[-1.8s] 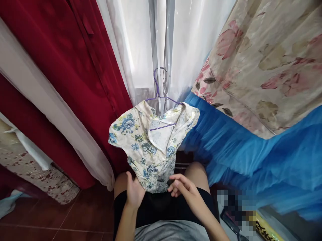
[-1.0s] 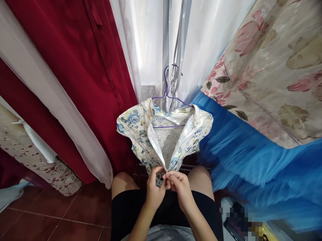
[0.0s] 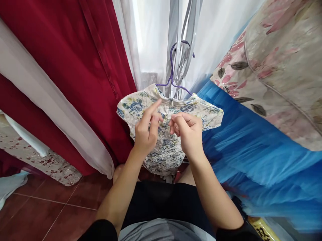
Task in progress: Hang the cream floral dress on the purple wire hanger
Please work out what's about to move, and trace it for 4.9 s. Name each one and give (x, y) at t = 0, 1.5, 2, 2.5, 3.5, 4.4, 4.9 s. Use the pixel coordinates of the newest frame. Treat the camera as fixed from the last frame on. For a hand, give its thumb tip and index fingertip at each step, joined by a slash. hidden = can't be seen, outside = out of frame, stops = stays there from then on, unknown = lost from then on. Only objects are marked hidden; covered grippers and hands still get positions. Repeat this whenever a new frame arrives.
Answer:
cream floral dress: (166, 131) (157, 129) (173, 146) (180, 171) (191, 143) (178, 135) (174, 137)
left hand: (157, 119)/(159, 105) (139, 72)/(140, 80) (146, 135)/(147, 134) (195, 165)/(195, 160) (181, 161)/(169, 163) (124, 125)/(130, 124) (135, 92)/(134, 88)
right hand: (174, 116)/(172, 128) (164, 119)/(166, 126) (178, 151)/(181, 161) (199, 160)/(179, 160) (214, 96)/(212, 97) (199, 101)/(194, 103) unknown

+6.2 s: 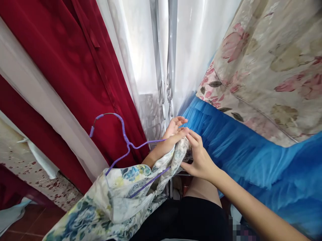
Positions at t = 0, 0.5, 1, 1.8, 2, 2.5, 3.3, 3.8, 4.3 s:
cream floral dress: (126, 197) (154, 179) (158, 151) (165, 148) (167, 147) (170, 146) (172, 147) (169, 141) (196, 159)
purple wire hanger: (132, 154) (177, 135) (173, 101) (173, 109) stops
left hand: (190, 129)/(186, 121) (251, 143)/(242, 121) (135, 146)/(149, 143) (150, 168)/(148, 165) (151, 169)/(143, 165) (179, 177)/(183, 181) (175, 117)/(177, 118) (126, 128)/(127, 134) (179, 153)/(182, 154)
right hand: (179, 158)/(183, 132) (208, 155)/(215, 125) (202, 127)/(210, 104) (173, 160)/(174, 170) (174, 165)/(173, 173) (183, 158)/(183, 167) (177, 120)/(175, 127) (169, 146)/(169, 155) (214, 162)/(217, 164)

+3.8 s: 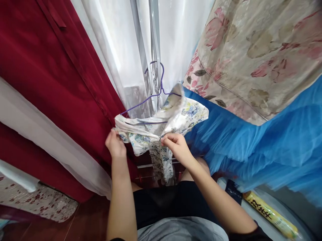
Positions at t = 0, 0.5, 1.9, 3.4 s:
cream floral dress: (161, 134) (188, 147) (147, 142) (175, 136)
left hand: (114, 126)/(117, 132) (173, 144)/(175, 145) (117, 130)/(116, 130) (128, 115)/(130, 120)
right hand: (162, 139)/(163, 147) (204, 148)/(206, 149) (166, 123)/(174, 127) unknown

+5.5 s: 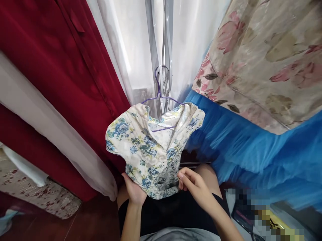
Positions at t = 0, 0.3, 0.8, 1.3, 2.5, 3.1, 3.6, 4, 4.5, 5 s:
cream floral dress: (153, 151) (155, 147) (164, 139) (165, 140) (172, 135) (176, 182) (201, 166) (171, 146) (168, 143) (166, 141)
right hand: (178, 172)/(178, 180) (165, 152)/(168, 160) (169, 166)/(166, 171) (162, 112)/(159, 117) (178, 148)/(176, 155) (175, 180)/(171, 178) (225, 141)/(223, 143) (178, 106)/(179, 109) (183, 109)/(182, 108) (194, 116)/(195, 116)

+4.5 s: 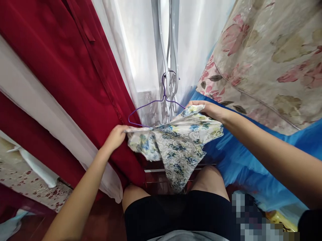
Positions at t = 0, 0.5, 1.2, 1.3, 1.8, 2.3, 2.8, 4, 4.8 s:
cream floral dress: (175, 144) (173, 142) (147, 159) (135, 182) (130, 195) (171, 147) (175, 152) (182, 139) (178, 138)
purple wire hanger: (164, 107) (164, 107) (119, 118) (112, 129) (157, 141) (191, 92) (187, 104) stops
left hand: (125, 132)/(131, 132) (135, 108)/(131, 108) (124, 100)/(127, 115) (123, 103)/(127, 119) (199, 117)/(200, 118) unknown
right hand: (190, 111)/(188, 109) (201, 117)/(202, 118) (193, 183)/(176, 162) (191, 188)/(178, 169) (188, 160)/(186, 129) (214, 126)/(220, 101) (219, 143)/(223, 133) (181, 171)/(185, 180) (190, 109)/(189, 115)

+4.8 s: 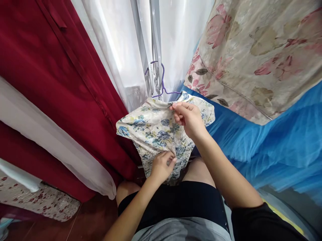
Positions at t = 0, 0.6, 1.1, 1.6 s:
cream floral dress: (164, 134) (167, 133) (177, 137) (185, 160)
left hand: (174, 157)/(175, 157) (137, 100)/(140, 103) (144, 136)/(145, 139) (186, 148)/(185, 139)
right hand: (172, 104)/(172, 110) (171, 120)/(176, 126) (195, 138)/(194, 143) unknown

